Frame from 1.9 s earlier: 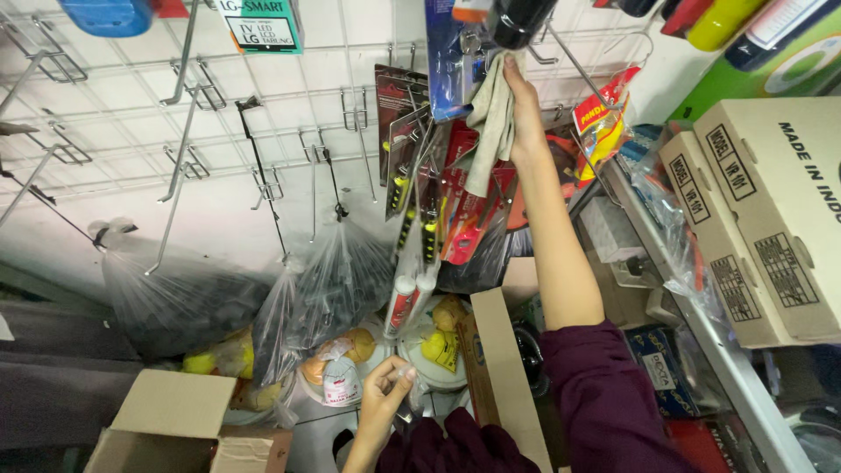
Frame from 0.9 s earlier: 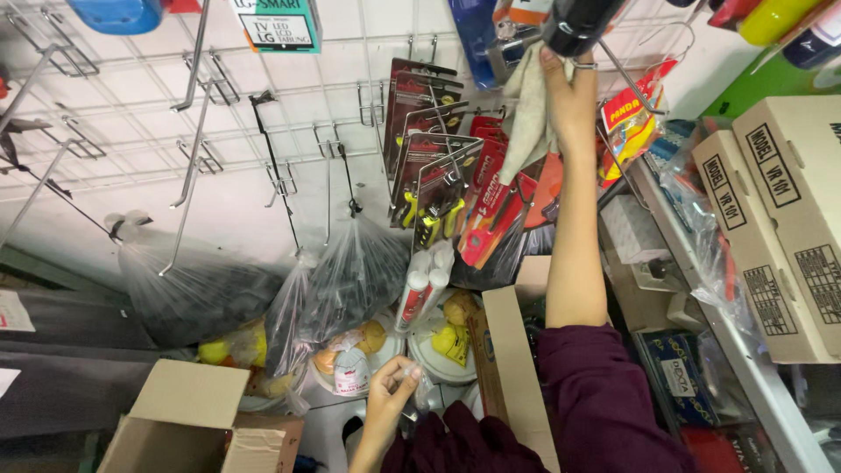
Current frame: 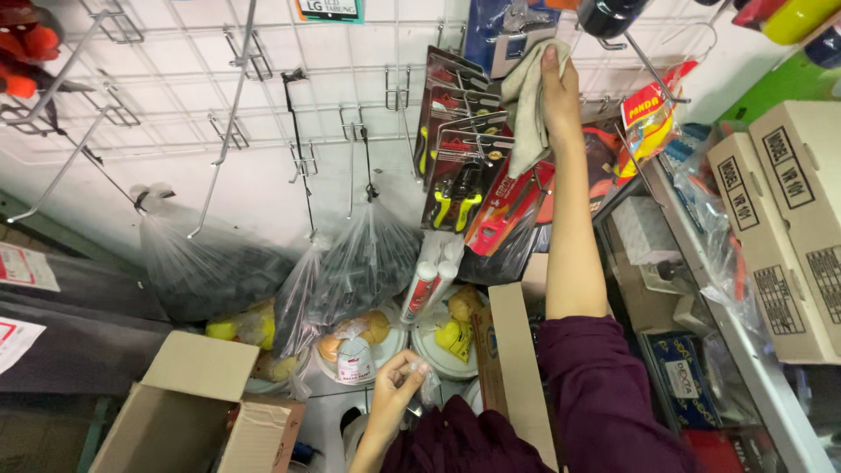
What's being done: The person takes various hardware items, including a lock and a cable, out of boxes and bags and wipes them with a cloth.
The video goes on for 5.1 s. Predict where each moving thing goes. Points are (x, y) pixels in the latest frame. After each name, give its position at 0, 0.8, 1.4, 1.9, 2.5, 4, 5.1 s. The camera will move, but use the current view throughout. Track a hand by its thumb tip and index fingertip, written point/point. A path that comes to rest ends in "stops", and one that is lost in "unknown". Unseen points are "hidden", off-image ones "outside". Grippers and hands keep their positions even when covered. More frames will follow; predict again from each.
pale cream cloth: (528, 105) (505, 338) (444, 376) (471, 316) (458, 379) (404, 334) (323, 359)
black cable with blue plug in clear bag: (422, 390) (428, 349) (418, 359) (440, 352) (414, 379) (232, 347) (280, 394)
left hand: (426, 367)/(424, 375) (418, 331)/(419, 330) (369, 315)/(372, 318) (402, 296)/(409, 302) (344, 312)/(355, 317) (206, 336)/(210, 341) (253, 363)/(254, 369)
right hand: (548, 50)/(541, 50) (541, 350)/(524, 302) (433, 374)/(435, 351) (489, 332)/(479, 318) (443, 401)/(435, 365) (401, 350)/(406, 332) (318, 354)/(327, 331)

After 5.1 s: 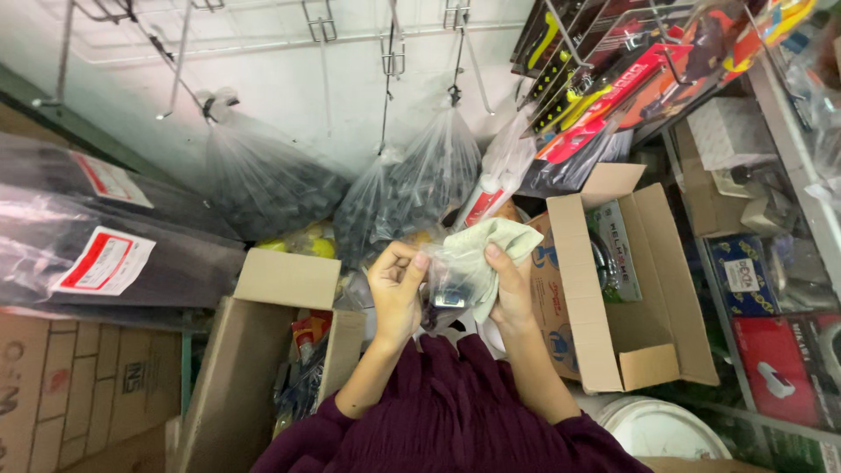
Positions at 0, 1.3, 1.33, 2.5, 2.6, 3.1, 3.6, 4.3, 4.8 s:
pale cream cloth: (489, 254) (611, 191) (615, 188) (523, 214) (500, 217) (543, 223) (587, 201) (526, 226) (474, 263)
black cable with blue plug in clear bag: (449, 285) (568, 212) (569, 212) (474, 245) (473, 247) (502, 270) (537, 235) (478, 210) (465, 213)
left hand: (422, 255)/(421, 261) (556, 184)/(560, 181) (556, 184)/(562, 182) (451, 246)/(457, 247) (453, 251)/(460, 255) (489, 246)/(493, 266) (529, 218)/(530, 212) (440, 199)/(438, 205) (440, 193)/(449, 198)
right hand: (489, 248)/(486, 227) (634, 193)/(599, 171) (635, 189)/(602, 167) (533, 241)/(519, 189) (512, 251)/(499, 207) (540, 225)/(541, 223) (630, 204)/(590, 189) (529, 227)/(531, 214) (466, 268)/(465, 254)

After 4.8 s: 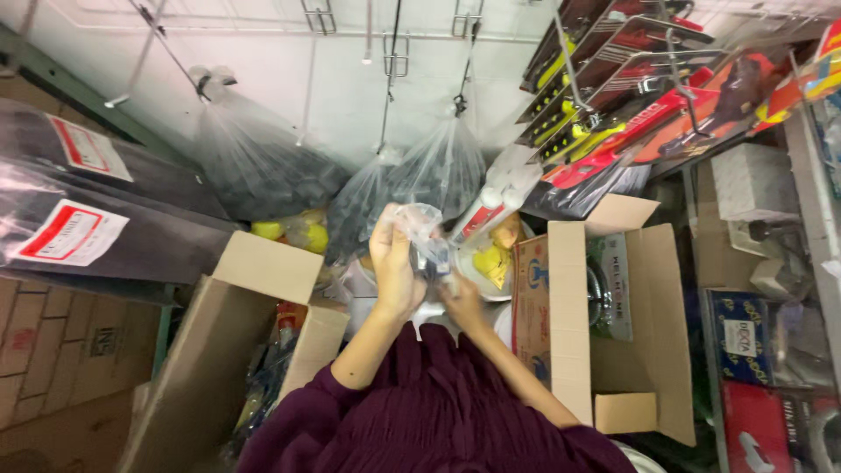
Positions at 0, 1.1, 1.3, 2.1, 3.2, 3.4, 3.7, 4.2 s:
pale cream cloth: (451, 281) (564, 204) (579, 187) (579, 176) (672, 137) (672, 172) (620, 157) (588, 117)
black cable with blue plug in clear bag: (426, 243) (493, 241) (501, 227) (505, 225) (555, 151) (557, 144) (550, 141) (532, 85)
left hand: (402, 219)/(412, 224) (481, 215)/(498, 216) (495, 198)/(516, 204) (524, 178)/(528, 162) (572, 127)/(552, 100) (576, 120)/(557, 93) (583, 110)/(563, 84) (562, 51)/(540, 35)
right hand: (441, 286)/(443, 271) (533, 206)/(562, 183) (546, 192)/(578, 169) (545, 181)/(577, 151) (641, 121)/(692, 100) (659, 136)/(670, 118) (602, 126)/(607, 117) (571, 99)/(608, 66)

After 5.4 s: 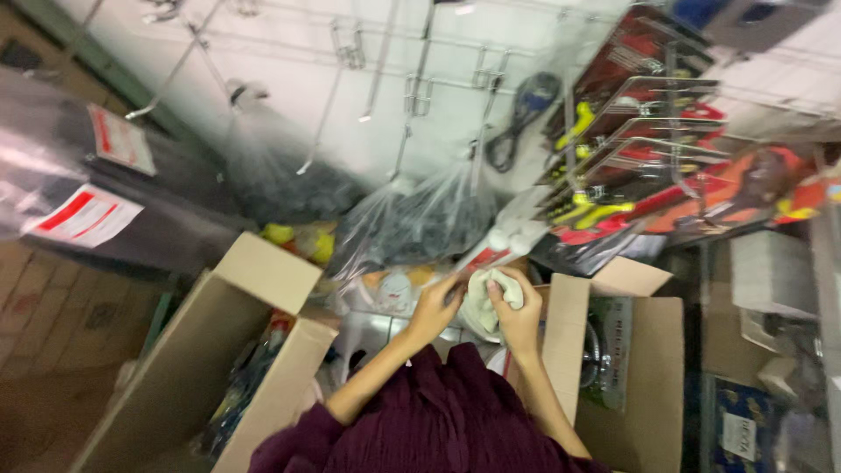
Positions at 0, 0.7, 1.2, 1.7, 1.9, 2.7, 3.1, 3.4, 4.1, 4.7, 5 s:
pale cream cloth: (494, 296) (370, 326) (345, 330) (324, 337) (332, 331) (314, 305) (447, 274) (528, 306) (553, 297) (463, 322) (481, 342)
black cable with blue plug in clear bag: hidden hidden (250, 382) (239, 370) (241, 361) (269, 314) (383, 311) (464, 306) (482, 311) (404, 333) (412, 348)
left hand: (464, 287)/(469, 276) (245, 377)/(237, 374) (227, 398)/(217, 390) (254, 383)/(241, 386) (265, 368)/(260, 374) (269, 411)/(253, 380) (372, 386)/(355, 348) (452, 325)/(445, 281) (466, 280)/(482, 277) (388, 303)/(406, 294) (406, 310)/(429, 307)
right hand: (490, 284)/(494, 273) (360, 317)/(362, 303) (340, 326)/(338, 312) (313, 338)/(313, 322) (321, 336)/(324, 320) (283, 314)/(304, 272) (416, 269)/(443, 249) (492, 291)/(513, 277) (510, 292)/(544, 267) (424, 326)/(449, 300) (451, 338)/(486, 304)

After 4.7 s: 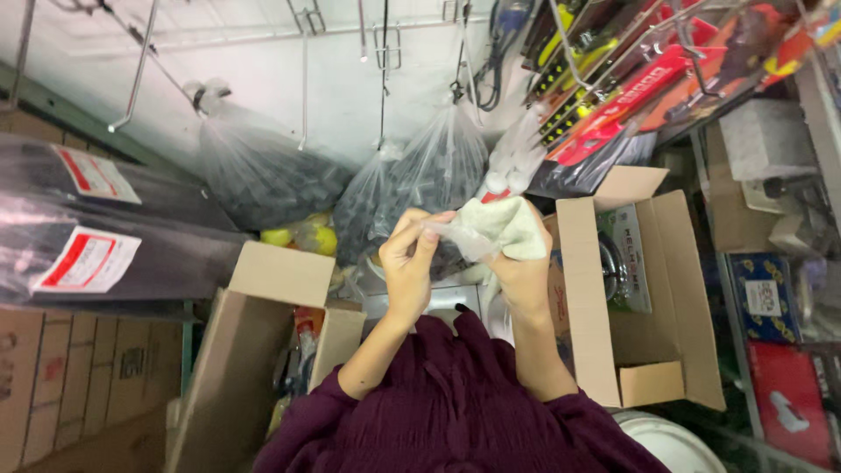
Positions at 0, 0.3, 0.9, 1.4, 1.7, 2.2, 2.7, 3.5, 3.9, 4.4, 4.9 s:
pale cream cloth: (510, 227) (529, 243) (591, 238) (520, 221) (530, 247) (496, 287) (521, 279) (541, 299) (614, 251) (527, 299) (459, 298)
black cable with blue plug in clear bag: (460, 250) (470, 263) (536, 237) (577, 248) (543, 235) (474, 256) (448, 288) (504, 266) (562, 288) (491, 296) (429, 317)
left hand: (437, 228)/(448, 218) (454, 230)/(473, 224) (536, 225)/(534, 212) (551, 244)/(556, 230) (517, 224)/(514, 218) (482, 238)/(482, 229) (425, 245)/(435, 232) (469, 223)/(477, 215) (553, 255)/(568, 257) (457, 260)/(469, 257) (437, 296)/(445, 289)
right hand: (474, 242)/(491, 211) (501, 247)/(523, 208) (591, 249)/(584, 214) (516, 274)/(531, 246) (549, 239)/(546, 220) (487, 306)/(494, 290) (548, 279)/(538, 266) (539, 294)/(534, 274) (614, 297)/(619, 261) (533, 307)/(522, 282) (464, 340)/(487, 300)

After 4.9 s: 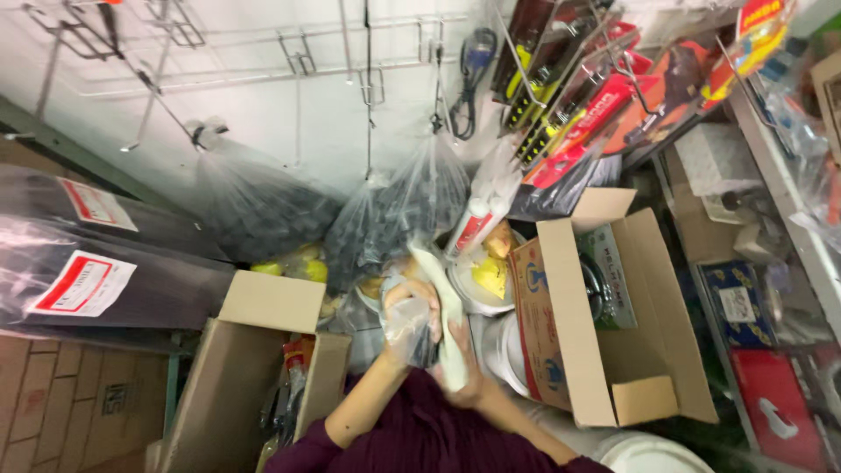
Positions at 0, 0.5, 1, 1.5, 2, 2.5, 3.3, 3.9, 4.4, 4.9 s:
pale cream cloth: (444, 315) (428, 319) (469, 266) (536, 203) (594, 129) (622, 116) (599, 120) (544, 132) (519, 76) (488, 115)
black cable with blue plug in clear bag: (414, 328) (371, 333) (443, 279) (491, 220) (534, 146) (559, 126) (548, 116) (528, 90) (502, 37) (488, 59)
left hand: (420, 309)/(428, 304) (363, 298)/(367, 291) (438, 256)/(441, 247) (486, 202)/(488, 196) (536, 119)/(538, 104) (540, 110)/(537, 103) (528, 88)/(523, 85) (520, 65)/(515, 61) (493, 19)/(488, 18) (472, 127)/(463, 103)
right hand: (451, 356)/(470, 315) (432, 328)/(420, 310) (460, 320)/(485, 278) (536, 218)/(539, 186) (562, 113)/(580, 109) (576, 119)/(602, 96) (573, 96)/(584, 98) (517, 137)/(546, 112) (501, 100)/(513, 46) (478, 129)/(500, 79)

